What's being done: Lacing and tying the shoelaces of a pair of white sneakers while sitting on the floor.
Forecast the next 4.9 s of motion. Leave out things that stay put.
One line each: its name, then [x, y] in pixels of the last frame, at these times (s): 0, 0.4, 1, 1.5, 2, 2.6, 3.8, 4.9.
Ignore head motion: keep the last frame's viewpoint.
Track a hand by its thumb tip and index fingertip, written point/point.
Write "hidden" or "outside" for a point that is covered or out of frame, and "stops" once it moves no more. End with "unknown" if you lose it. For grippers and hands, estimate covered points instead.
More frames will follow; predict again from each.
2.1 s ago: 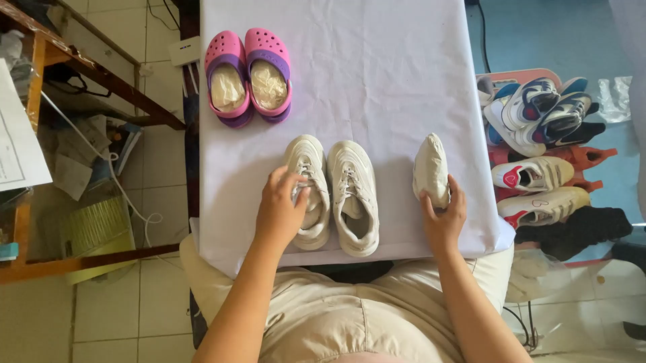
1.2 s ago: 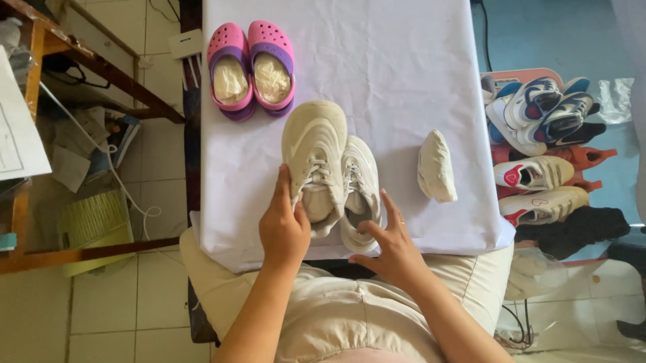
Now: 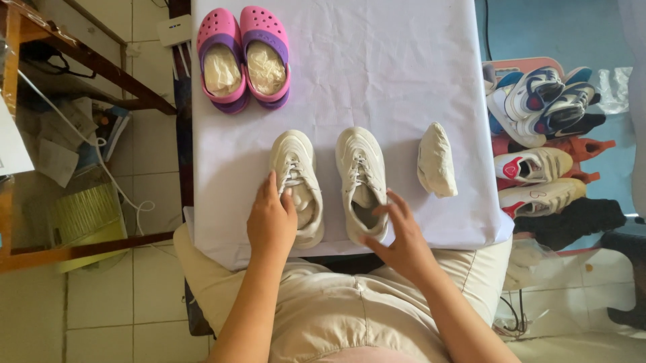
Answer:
white paper stuffing wad: [436, 161] [436, 161] [436, 161] [428, 161] [403, 206] [369, 211] [367, 223] [364, 225]
left hand: [287, 194]/[273, 173] [357, 208]/[362, 189] [359, 223]/[354, 210] [360, 220]/[357, 208] [366, 214]/[355, 189] [388, 228]/[364, 189] [385, 240]/[377, 200] [377, 213]/[349, 174]
right hand: [361, 238]/[375, 213] [371, 205]/[385, 185] [443, 174]/[457, 162] [422, 166]/[453, 147] [437, 193]/[397, 195] [373, 240]/[383, 202] [378, 232]/[383, 215] [363, 245]/[381, 192]

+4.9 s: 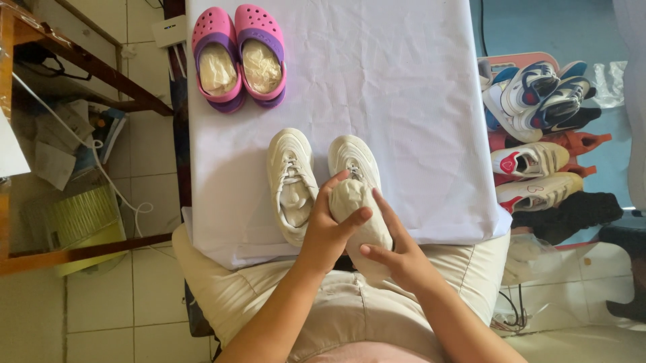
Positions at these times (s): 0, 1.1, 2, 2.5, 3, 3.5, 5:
white paper stuffing wad: [362, 224] [358, 229] [370, 223] [359, 229] [363, 223] [381, 219] [447, 199]
left hand: [375, 212]/[346, 173] [369, 202]/[352, 197] [368, 222]/[344, 167] [377, 217]/[352, 216] [366, 204]/[363, 201] [388, 223]/[366, 181] [338, 194]/[332, 189]
right hand: [362, 244]/[378, 190] [346, 265]/[359, 206] [358, 246]/[370, 224] [362, 259]/[368, 216] [354, 248]/[364, 226] [365, 240]/[377, 222] [471, 195]/[457, 193]

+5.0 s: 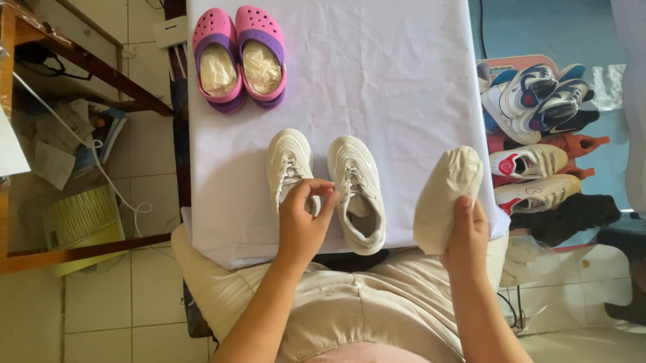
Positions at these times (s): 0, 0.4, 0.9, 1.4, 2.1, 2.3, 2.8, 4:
white paper stuffing wad: [447, 200] [432, 207] [425, 210] [403, 217] [380, 232] [376, 230] [373, 229] [370, 218]
left hand: [339, 194]/[333, 189] [358, 224]/[355, 199] [354, 200]/[349, 196] [357, 192]/[348, 193] [361, 194]/[348, 194] [362, 196]/[348, 195] stops
right hand: [471, 196]/[457, 195] [452, 202]/[440, 200] [443, 202]/[431, 200] [410, 212]/[412, 201] [374, 225]/[391, 212] [370, 220]/[391, 212] [368, 201]/[386, 212] [385, 241]/[385, 233]

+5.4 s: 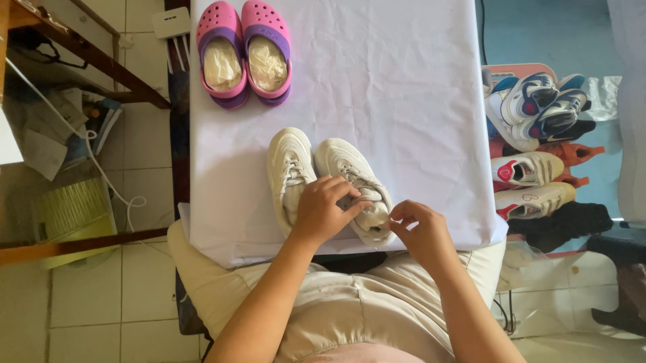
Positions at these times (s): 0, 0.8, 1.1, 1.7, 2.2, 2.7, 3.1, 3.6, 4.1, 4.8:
white sneaker: [355, 188] [354, 189] [355, 192] [361, 186] [365, 184] [369, 183] [370, 184] [371, 183] [365, 187] [363, 188]
white paper stuffing wad: [370, 215] [368, 209] [368, 211] [365, 213] [368, 213] [370, 213] [369, 213] [369, 217] [357, 227] [355, 227]
left hand: [367, 204]/[356, 198] [363, 206]/[354, 199] [364, 213]/[358, 201] [378, 219]/[342, 184] [365, 221]/[349, 191] [369, 228]/[339, 181] [361, 193]/[366, 189] [369, 186]/[371, 181] [357, 194]/[360, 191] [355, 193]/[355, 192]
right hand: [388, 226]/[393, 217] [378, 211]/[383, 193] [381, 213]/[386, 204] [374, 224]/[382, 219] [378, 223]/[388, 186] [380, 224]/[387, 188] [378, 222]/[391, 184] [372, 225]/[391, 185] [365, 230]/[387, 191] [365, 232]/[388, 192]

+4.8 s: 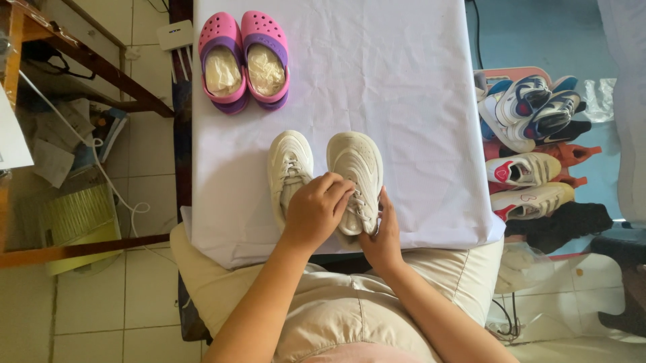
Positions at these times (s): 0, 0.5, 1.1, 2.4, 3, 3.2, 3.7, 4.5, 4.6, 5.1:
white paper stuffing wad: [350, 224] [350, 226] [349, 225] [352, 226] [358, 225] [359, 225] [359, 225] [358, 225] [359, 224] [363, 211]
left hand: [350, 190]/[350, 189] [349, 192]/[350, 190] [352, 192]/[336, 149] [357, 191]/[328, 138] [360, 191]/[335, 140] [363, 190]/[332, 149] [370, 194]/[327, 149] [371, 192]/[329, 149] [374, 193]/[331, 147] [361, 228]/[338, 170]
right hand: [362, 230]/[384, 190] [362, 230]/[382, 190] [363, 230]/[383, 189] [361, 227]/[383, 188] [365, 226]/[386, 186] [364, 225]/[386, 186] [365, 225]/[386, 186] [368, 227]/[387, 188] [369, 226]/[388, 186] [373, 220]/[389, 181]

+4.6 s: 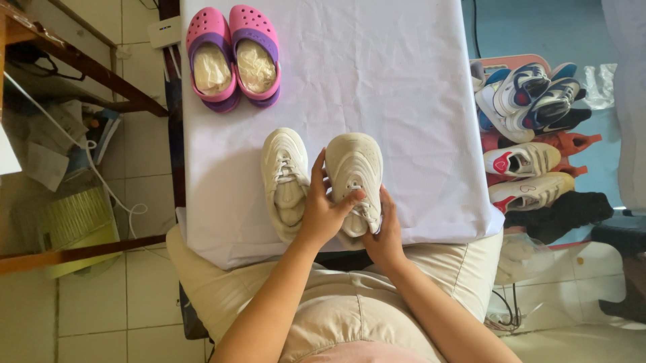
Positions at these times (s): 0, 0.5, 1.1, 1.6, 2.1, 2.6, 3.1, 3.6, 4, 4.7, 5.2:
white paper stuffing wad: [354, 226] [359, 212] [359, 212] [363, 209] [365, 208] [364, 202] [360, 203] [366, 210] [369, 207] [367, 210] [359, 197]
left hand: [369, 195]/[324, 149] [357, 230]/[332, 172] [362, 213]/[336, 174] [362, 207]/[366, 194] [360, 204]/[363, 198] [357, 204]/[364, 192] [357, 203]/[355, 174] [360, 200]/[360, 194] [360, 197]/[361, 197] [362, 205]/[369, 202] [373, 221]/[368, 210]
right hand: [365, 227]/[383, 186] [369, 221]/[384, 181] [369, 220]/[383, 179] [369, 216]/[383, 177] [366, 213]/[381, 178] [363, 209]/[378, 186] [375, 200]/[380, 194] [380, 203]/[385, 202] [387, 199]/[389, 200] [376, 203]/[383, 202] [376, 207]/[375, 208]

